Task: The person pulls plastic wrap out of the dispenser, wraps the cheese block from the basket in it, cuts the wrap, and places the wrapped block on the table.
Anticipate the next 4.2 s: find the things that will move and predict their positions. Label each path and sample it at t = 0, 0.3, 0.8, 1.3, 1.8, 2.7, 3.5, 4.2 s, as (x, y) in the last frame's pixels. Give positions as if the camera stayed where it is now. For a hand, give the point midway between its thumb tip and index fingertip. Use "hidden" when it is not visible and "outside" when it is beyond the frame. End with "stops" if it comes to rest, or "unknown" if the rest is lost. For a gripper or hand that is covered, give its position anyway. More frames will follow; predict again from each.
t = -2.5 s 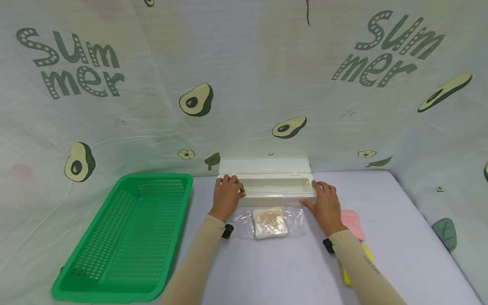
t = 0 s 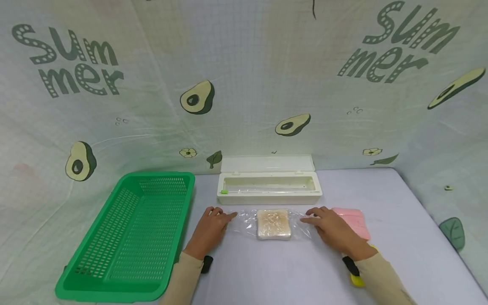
cream cheese block in plastic wrap: (274, 224) (274, 224) (274, 227) (274, 235) stops
left hand: (232, 223) (256, 227) (266, 232) (270, 234) (270, 250) (270, 253) (271, 253) (269, 245)
right hand: (311, 225) (292, 224) (280, 236) (287, 246) (288, 257) (287, 251) (287, 248) (288, 247)

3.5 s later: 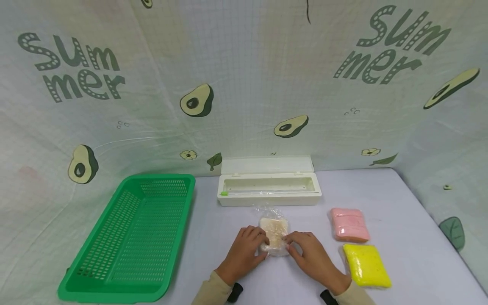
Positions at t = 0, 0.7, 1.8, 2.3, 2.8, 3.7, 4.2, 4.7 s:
left hand: (270, 254) (269, 246) (276, 253) (271, 252) (278, 255) (262, 219) (266, 219) (270, 226)
right hand: (286, 249) (287, 247) (284, 252) (278, 260) (281, 248) (280, 216) (278, 218) (281, 223)

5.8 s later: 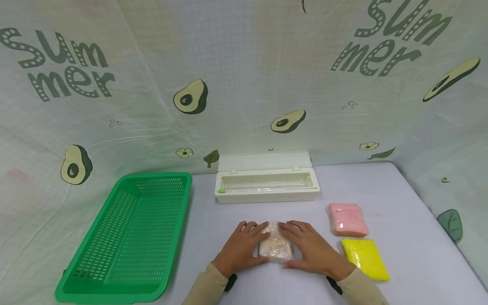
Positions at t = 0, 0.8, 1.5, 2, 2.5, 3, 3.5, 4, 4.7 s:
cream cheese block in plastic wrap: (275, 242) (276, 243) (276, 243) (276, 242) (276, 238) (274, 238) (290, 228) (297, 218) (300, 219)
left hand: (272, 251) (275, 253) (273, 256) (273, 242) (270, 234) (266, 239) (282, 237) (292, 228) (277, 225)
right hand: (281, 249) (280, 254) (280, 253) (284, 246) (286, 232) (284, 248) (307, 232) (316, 222) (320, 223)

